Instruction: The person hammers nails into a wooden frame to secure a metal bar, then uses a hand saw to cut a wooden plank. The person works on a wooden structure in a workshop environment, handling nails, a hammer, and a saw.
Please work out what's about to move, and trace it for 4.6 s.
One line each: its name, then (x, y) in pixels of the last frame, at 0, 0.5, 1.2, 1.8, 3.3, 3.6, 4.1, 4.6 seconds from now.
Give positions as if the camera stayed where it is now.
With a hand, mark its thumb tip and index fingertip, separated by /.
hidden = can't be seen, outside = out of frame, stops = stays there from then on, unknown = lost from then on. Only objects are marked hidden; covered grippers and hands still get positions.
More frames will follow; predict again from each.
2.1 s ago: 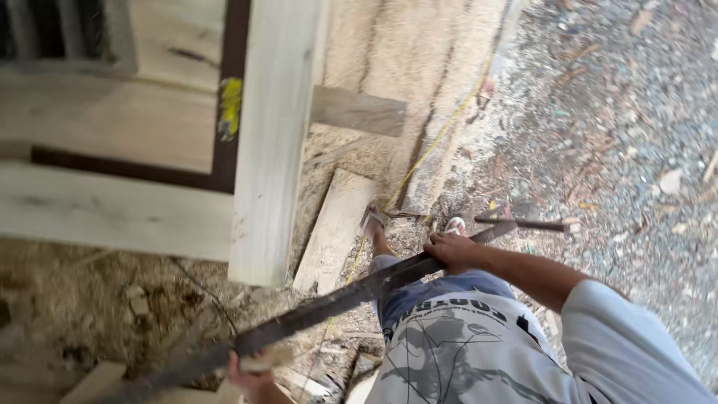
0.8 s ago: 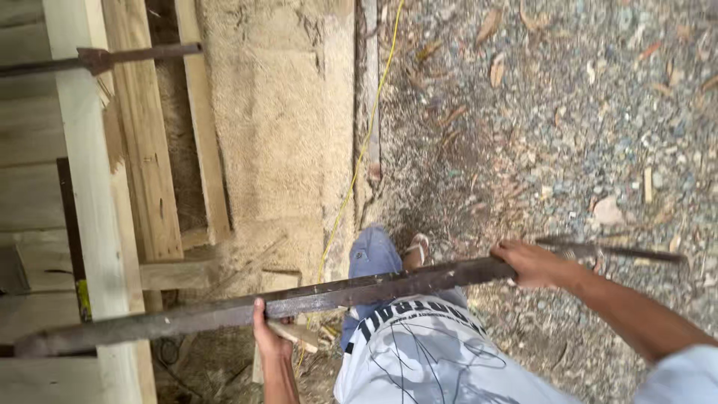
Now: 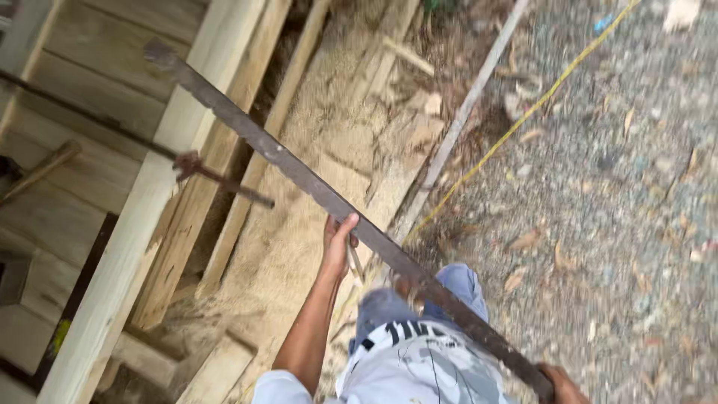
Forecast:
long rusty metal bar clamp: (376, 239) (423, 54) outside outside outside outside outside outside
small pale wooden block: (355, 260) (436, 88) outside outside outside outside outside outside
left hand: (355, 217)/(350, 211) (443, 33)/(432, 44) outside outside outside outside outside outside
right hand: (530, 372)/(535, 341) (583, 224)/(588, 199) (573, 72)/(571, 60) outside outside outside outside outside

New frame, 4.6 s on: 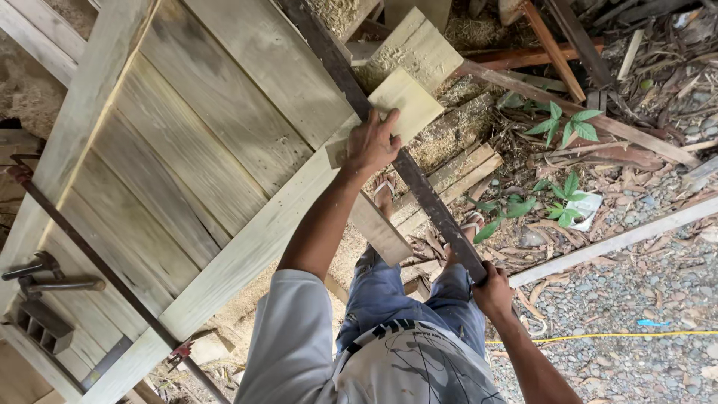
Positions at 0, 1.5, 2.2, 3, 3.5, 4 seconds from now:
long rusty metal bar clamp: (359, 103) (313, 103) (304, 115) (344, 169) stops
small pale wooden block: (339, 153) (270, 123) (268, 139) (367, 225) (420, 270) (429, 279)
thin wooden scrap: hidden hidden hidden (555, 250) (530, 276) (576, 210)
left hand: (399, 135)/(397, 107) (317, 92)/(299, 73) (304, 103)/(289, 91) (405, 295)/(402, 301) (441, 297)/(437, 296) (492, 269)/(485, 273)
right hand: (476, 282)/(483, 262) (431, 245)/(436, 224) (424, 246)/(429, 229) (564, 252)/(569, 252) (538, 291)/(539, 292) (593, 239)/(595, 242)

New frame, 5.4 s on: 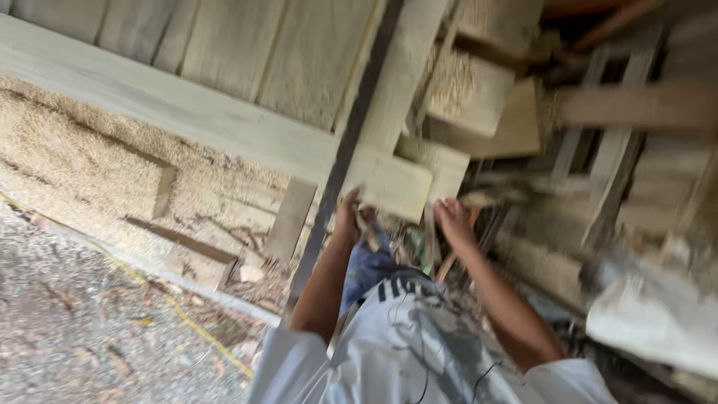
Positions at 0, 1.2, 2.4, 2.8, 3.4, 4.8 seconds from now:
long rusty metal bar clamp: (359, 112) (359, 112) (359, 112) (359, 112) (359, 112) (421, 139)
small pale wooden block: (368, 232) (379, 202) (396, 226) (424, 253) (421, 261) hidden
thin wooden scrap: (430, 228) (438, 199) hidden hidden hidden (461, 196)
wooden plank door: (157, 39) outside (272, 0) outside (346, 72) (241, 111)
left hand: (358, 188)/(363, 195) (362, 167)/(371, 177) (378, 182)/(385, 193) (412, 201)/(418, 212) (416, 217)/(419, 222) (358, 380)/(343, 372)
right hand: (439, 202)/(444, 201) (428, 170)/(419, 173) (436, 187)/(429, 187) (467, 203)/(457, 203) (468, 206)/(459, 210) (391, 170)/(414, 166)

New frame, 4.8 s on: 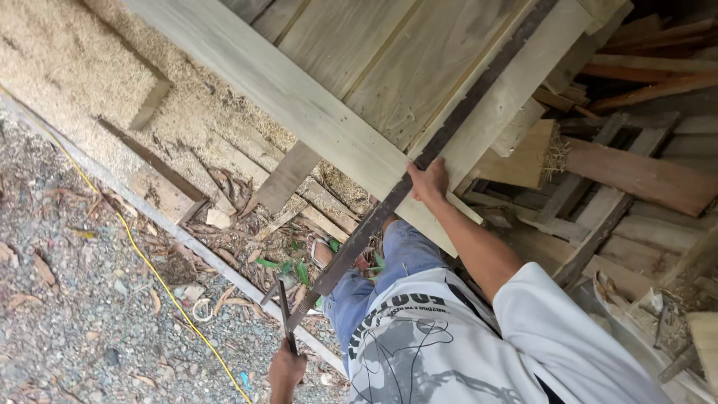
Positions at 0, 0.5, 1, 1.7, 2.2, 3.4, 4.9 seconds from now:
long rusty metal bar clamp: (438, 144) (477, 114) (405, 115) (352, 82) (335, 89) (396, 203) (299, 144)
small pale wooden block: hidden hidden hidden hidden hidden (300, 285) (357, 187)
thin wooden scrap: (464, 209) (466, 207) (454, 197) hidden hidden hidden hidden
left hand: (305, 355)/(292, 343) (321, 365)/(306, 354) (263, 347)/(253, 334) (252, 324)/(245, 312) (238, 326)/(231, 315) (260, 279)/(265, 273) (243, 307)/(245, 283)
right hand: (407, 162)/(429, 166) (400, 165)/(423, 164) (381, 142)/(398, 143) (396, 96)/(402, 103) (391, 101)/(397, 106) (325, 309)/(311, 281) (373, 199)/(362, 195)

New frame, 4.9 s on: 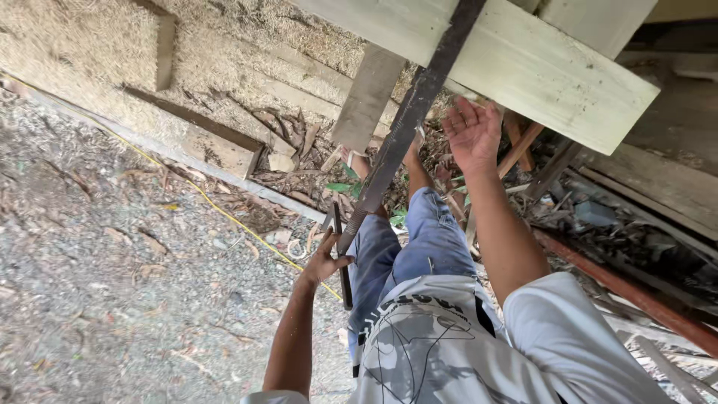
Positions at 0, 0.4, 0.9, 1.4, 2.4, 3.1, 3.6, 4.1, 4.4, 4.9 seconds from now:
long rusty metal bar clamp: (443, 56) (458, 32) (463, 37) (462, 41) (447, 63) (481, 51) (441, 62) (455, 47) (456, 41) (456, 39)
small pale wooden block: (462, 92) (472, 93) (481, 87) (512, 111) (457, 21) (478, 14) (457, 27) (442, 31) (438, 26) (482, 67)
left hand: (351, 260)/(342, 234) (336, 246)/(347, 234) (318, 235)/(350, 238) (334, 257)/(341, 242) (322, 325)/(323, 283) (356, 222)/(347, 213) (318, 325)/(319, 317) (282, 212)/(280, 202) (319, 228)/(309, 213) (370, 223)/(353, 191)
right hand: (491, 104)/(469, 101) (495, 102)/(477, 101) (496, 103)/(476, 99) (551, 112)/(526, 106) (485, 18)/outside (486, 26)/outside (469, 23)/(462, 10) (459, 27)/(454, 13) (456, 24)/(453, 8) (517, 70)/(500, 57)

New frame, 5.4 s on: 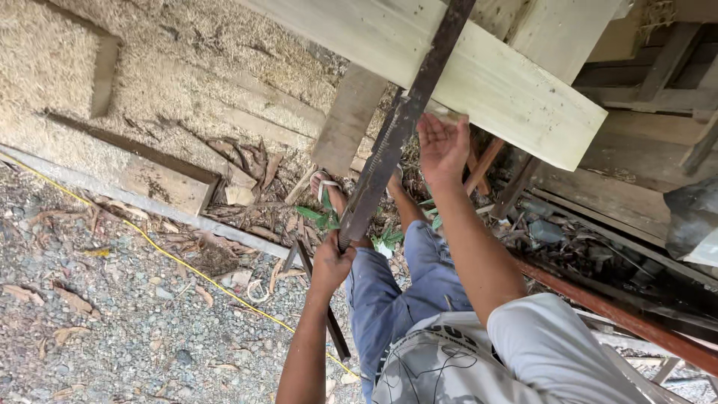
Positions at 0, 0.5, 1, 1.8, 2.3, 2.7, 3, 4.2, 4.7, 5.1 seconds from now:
long rusty metal bar clamp: (435, 62) (435, 64) (437, 63) (425, 88) (424, 169) (398, 149) (370, 185) (377, 103) (404, 109) (411, 113)
small pale wooden block: (438, 110) (425, 96) stops
left hand: (350, 245)/(346, 232) (348, 245)/(341, 228) (257, 249)/(260, 242) (254, 240)/(258, 248) (319, 395)/(312, 386) (347, 397)/(356, 377) (267, 285)/(273, 277) (321, 202)/(328, 204) (369, 205)/(347, 203) (364, 205)/(357, 202)
right hand: (467, 115)/(448, 120) (452, 114)/(430, 113) (455, 132)/(420, 133) (341, 318)/(347, 308) (361, 334)/(357, 332) (365, 361)/(365, 343) (365, 360)/(374, 344) (250, 233)/(255, 233) (203, 281)/(211, 277) (265, 365)/(264, 365)

